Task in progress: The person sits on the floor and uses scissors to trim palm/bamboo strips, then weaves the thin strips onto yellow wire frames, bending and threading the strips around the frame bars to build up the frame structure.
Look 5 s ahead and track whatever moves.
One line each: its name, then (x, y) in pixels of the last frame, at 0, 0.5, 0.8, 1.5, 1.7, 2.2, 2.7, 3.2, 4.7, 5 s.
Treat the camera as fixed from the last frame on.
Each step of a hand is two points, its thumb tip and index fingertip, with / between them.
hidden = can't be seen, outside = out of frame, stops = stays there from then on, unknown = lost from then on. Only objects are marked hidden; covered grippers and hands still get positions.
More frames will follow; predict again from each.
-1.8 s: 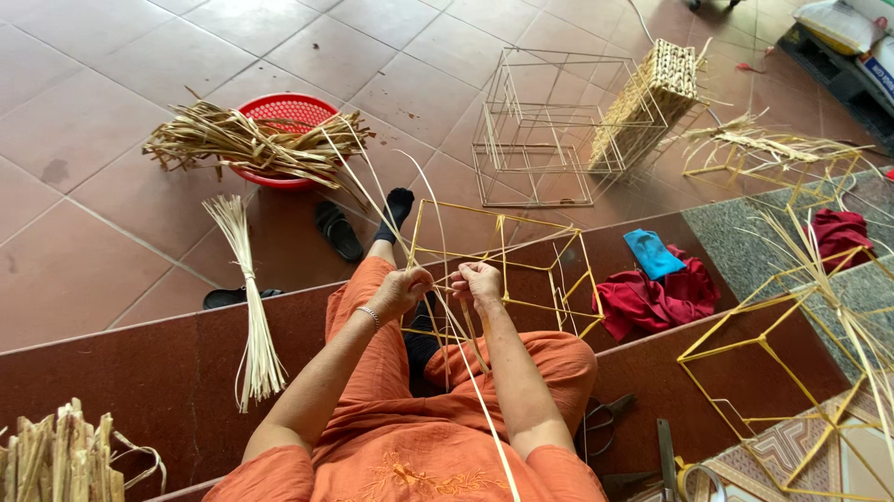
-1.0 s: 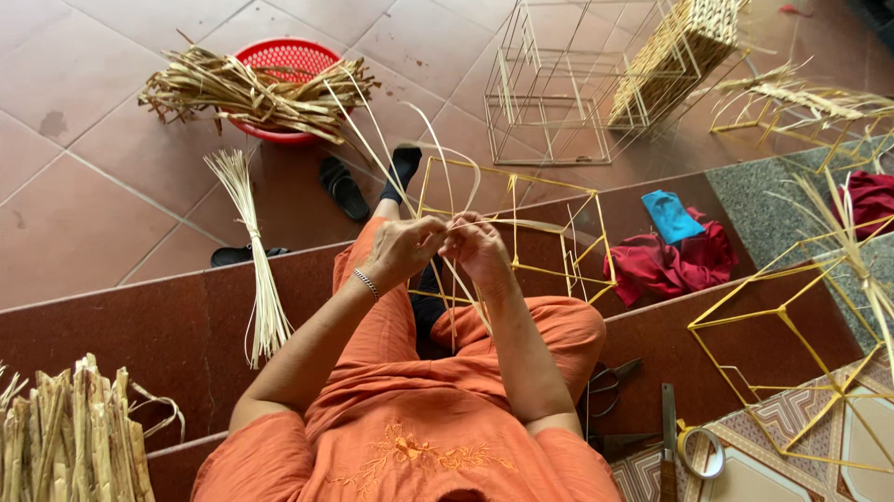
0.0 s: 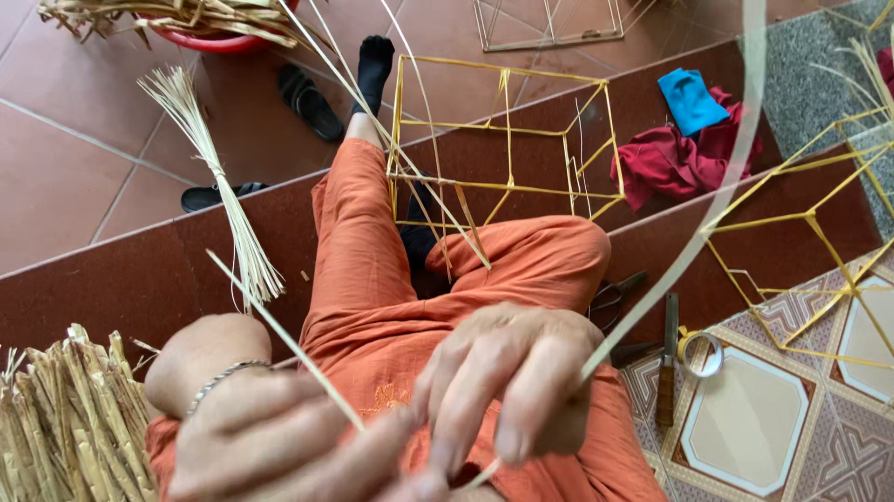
yellow wire box frame: (506, 151) (506, 151) (506, 151) (506, 151) (506, 151) (506, 151) (506, 151) (506, 151) (512, 183) (513, 180)
thin pale bamboo strip: (705, 226) (624, 133) (589, 93) (572, 88) (579, 98) (682, 261) (608, 246) stops
thin pale bamboo strip: (286, 339) (460, 374) (473, 344) (462, 348) (473, 374) outside (385, 128) (443, 175) (450, 215) (450, 215)
flat tan palm strip: (465, 209) (465, 209) (465, 209) (465, 209) (465, 209) (465, 209) (465, 209) (465, 209) (489, 210) (466, 190)
left hand: (388, 427)/(390, 414) (413, 334)/(420, 295) (425, 297)/(411, 276) (438, 281)/(440, 267) (448, 304)/(449, 289) (438, 499)/(484, 465) (440, 192)/(447, 190) (441, 152)/(441, 158) (451, 190)/(446, 190) (461, 199)/(442, 192)
right hand: (517, 443)/(511, 436) (541, 197)/(533, 187) (540, 135)/(535, 128) (528, 112)/(527, 110) (553, 111)/(556, 107) (672, 285)/(671, 271) (624, 324)/(640, 319) (457, 232)/(460, 218) (475, 190)/(461, 197) (495, 173)/(464, 185)

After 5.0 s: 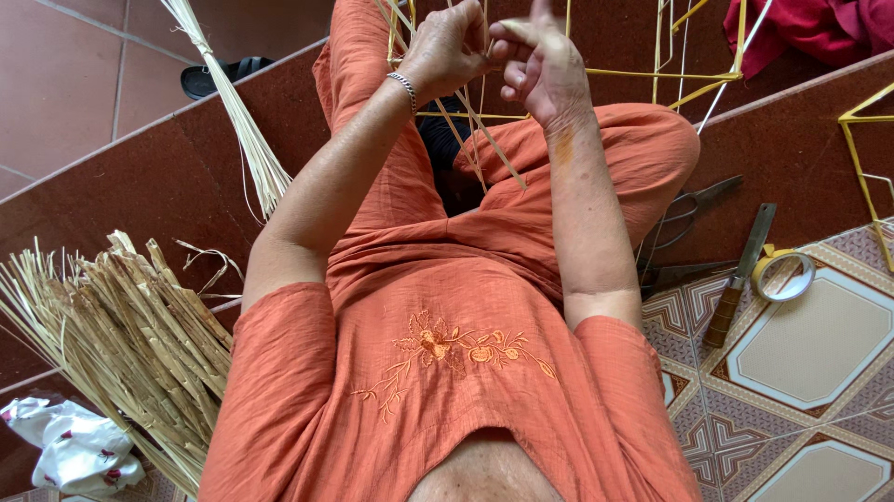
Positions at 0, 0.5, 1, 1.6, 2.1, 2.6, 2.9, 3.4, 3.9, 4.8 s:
yellow wire box frame: (570, 31) (565, 37) (567, 35) (568, 30) (569, 30) (572, 31) (571, 37) (568, 30) (566, 43) (540, 62)
thin pale bamboo strip: (705, 119) (705, 119) (705, 119) (705, 119) (705, 119) (705, 119) (705, 119) (705, 119) (705, 119) (648, 205)
thin pale bamboo strip: (485, 77) (484, 64) (488, 42) (481, 31) (485, 33) (497, 32) (501, 30) (495, 20) (498, 32) (460, 48)
flat tan palm strip: (496, 49) (488, 25) (485, 82) (498, 85) (542, 73) (534, 18) (508, 92) (516, 52) (510, 82) (515, 94)
left hand: (501, 51)/(474, 42) (486, 57)/(492, 47) (487, 60)/(484, 59) (490, 57)/(498, 42) (491, 69)/(490, 45) (494, 70)/(497, 63) (491, 72)/(497, 66) (496, 67)/(498, 41) (494, 71)/(497, 70) (468, 74)/(471, 50)
right hand: (550, 5)/(504, 30) (482, 86)/(484, 83) (484, 87)/(487, 89) (498, 76)/(500, 79) (513, 62)/(514, 60) (530, 30)/(553, 12) (508, 96)/(523, 87) (525, 27)/(533, 29) (513, 91)/(518, 89) (633, 245)/(637, 244)

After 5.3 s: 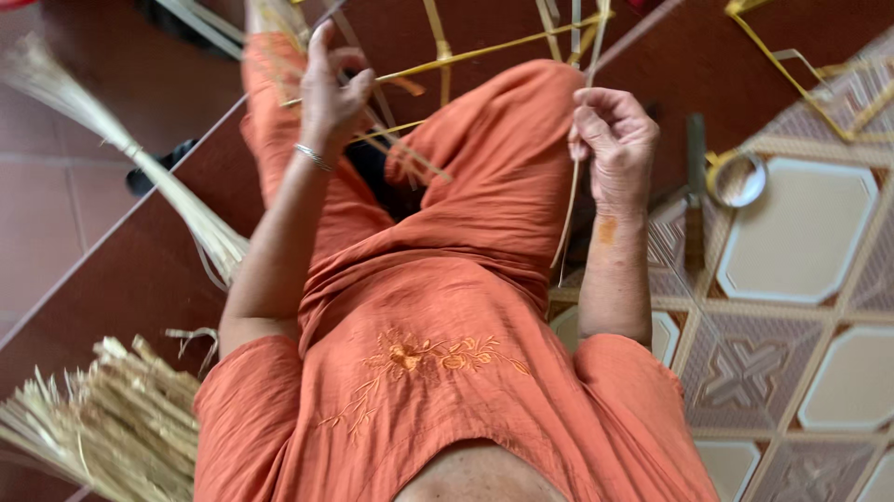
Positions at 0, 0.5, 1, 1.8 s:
thin pale bamboo strip: (584, 105) (381, 115) (388, 118) hidden
left hand: (362, 67)/(327, 17) (336, 62)/(344, 69) (385, 113)/(372, 129) unknown
right hand: (580, 108)/(580, 102) (413, 91)/(407, 93) (427, 93)/(429, 74) (414, 94)/(416, 86)

